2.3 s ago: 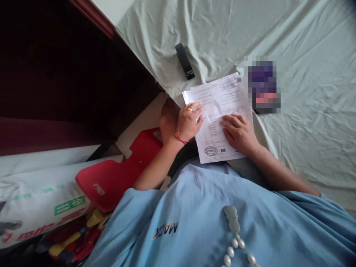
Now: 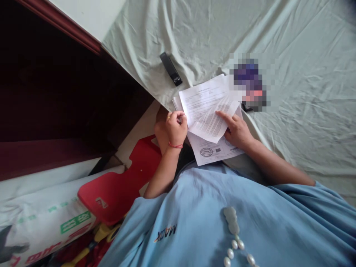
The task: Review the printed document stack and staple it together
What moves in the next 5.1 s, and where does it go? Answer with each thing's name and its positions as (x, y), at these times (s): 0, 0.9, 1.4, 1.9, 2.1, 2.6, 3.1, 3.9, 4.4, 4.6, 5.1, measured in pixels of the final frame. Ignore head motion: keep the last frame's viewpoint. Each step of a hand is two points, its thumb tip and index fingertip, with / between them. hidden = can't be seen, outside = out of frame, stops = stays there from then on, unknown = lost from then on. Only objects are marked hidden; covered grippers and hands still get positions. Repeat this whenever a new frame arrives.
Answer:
left hand: (182, 115)/(184, 116) (188, 118)/(184, 108) (190, 116)/(183, 107) (190, 117)/(183, 108) (190, 118)/(184, 107) (188, 115)/(186, 116) (198, 134)/(200, 136) (191, 121)/(189, 126) (188, 122)/(182, 118) (185, 121)/(184, 118) (185, 128)/(186, 122)
right hand: (224, 126)/(214, 112) (224, 127)/(214, 112) (224, 127)/(215, 113) (224, 127)/(215, 113) (224, 128)/(214, 113) (224, 127)/(214, 113) (224, 129)/(216, 119) (221, 126)/(215, 120) (228, 123)/(222, 119) (229, 121)/(222, 119) (230, 120)/(230, 105)

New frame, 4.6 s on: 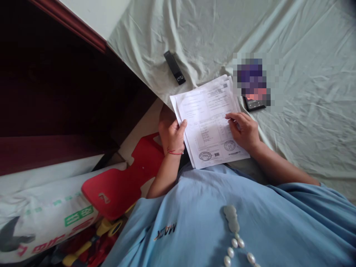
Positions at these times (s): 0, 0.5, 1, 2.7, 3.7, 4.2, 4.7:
left hand: (188, 120)/(187, 117) (188, 126)/(188, 121) (187, 139)/(189, 138) (185, 121)/(181, 116) (177, 132)/(180, 131) (175, 137)/(178, 142) (181, 117)/(179, 121)
right hand: (231, 121)/(225, 118) (233, 120)/(233, 105) (230, 124)/(234, 107) (229, 123)/(228, 121) (230, 119)/(230, 118) (225, 126)/(228, 117) (225, 126)/(226, 128)

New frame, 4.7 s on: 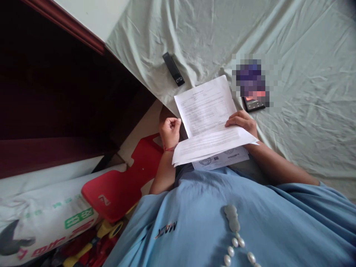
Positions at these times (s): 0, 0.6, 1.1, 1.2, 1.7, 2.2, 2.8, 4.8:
right hand: (225, 128)/(225, 129) (224, 128)/(224, 129) (225, 129)/(225, 129) (225, 129)/(225, 128) (226, 126)/(225, 126) (226, 124)/(224, 127) (228, 124)/(227, 123) (235, 121)/(232, 116)

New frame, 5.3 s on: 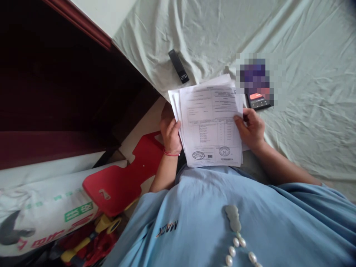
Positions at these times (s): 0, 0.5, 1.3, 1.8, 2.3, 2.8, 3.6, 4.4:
stack of printed documents: (210, 122) (213, 121) (215, 121) (216, 121) (216, 121) (215, 121) (215, 122) (218, 121)
right hand: (236, 117)/(236, 116) (240, 114)/(241, 116) (241, 112)/(243, 116) (240, 112)/(242, 115) (240, 112)/(243, 115) (240, 112)/(243, 115) (242, 113)/(242, 116) (246, 111)/(246, 114)

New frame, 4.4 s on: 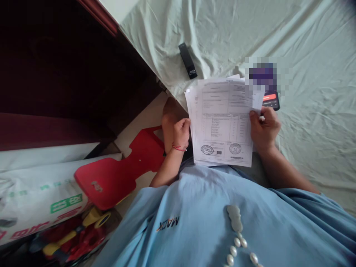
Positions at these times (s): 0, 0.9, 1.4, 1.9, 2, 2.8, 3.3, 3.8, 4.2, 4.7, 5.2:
right hand: (253, 113)/(252, 115) (249, 113)/(250, 115) (250, 113)/(250, 115) (249, 113)/(249, 115) (249, 113)/(249, 115) (250, 112)/(252, 117) (251, 111)/(254, 108) (246, 115)/(250, 108) (245, 115)/(250, 108) (244, 116)/(253, 97) (232, 126)/(225, 123)

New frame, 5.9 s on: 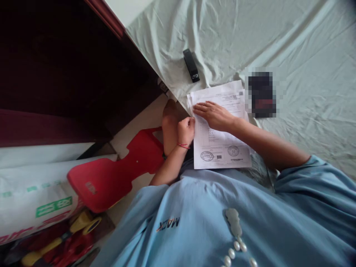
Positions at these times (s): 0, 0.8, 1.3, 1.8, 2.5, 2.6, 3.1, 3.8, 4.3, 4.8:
left hand: (194, 116)/(194, 125) (194, 115)/(196, 121) (194, 106)/(195, 116) (193, 106)/(192, 115) (188, 100)/(189, 108) (190, 97)/(191, 105) (193, 98)/(195, 104) (194, 125)/(193, 133) (195, 125)/(196, 130) (196, 125)/(194, 133)
right hand: (204, 116)/(191, 112) (199, 93)/(196, 94) (198, 96)/(196, 100) (200, 96)/(194, 99) (254, 127)/(249, 125) (254, 127)/(249, 126) (250, 128)/(245, 124) (250, 128)/(251, 119) (248, 126)/(246, 120) (247, 124)/(245, 117)

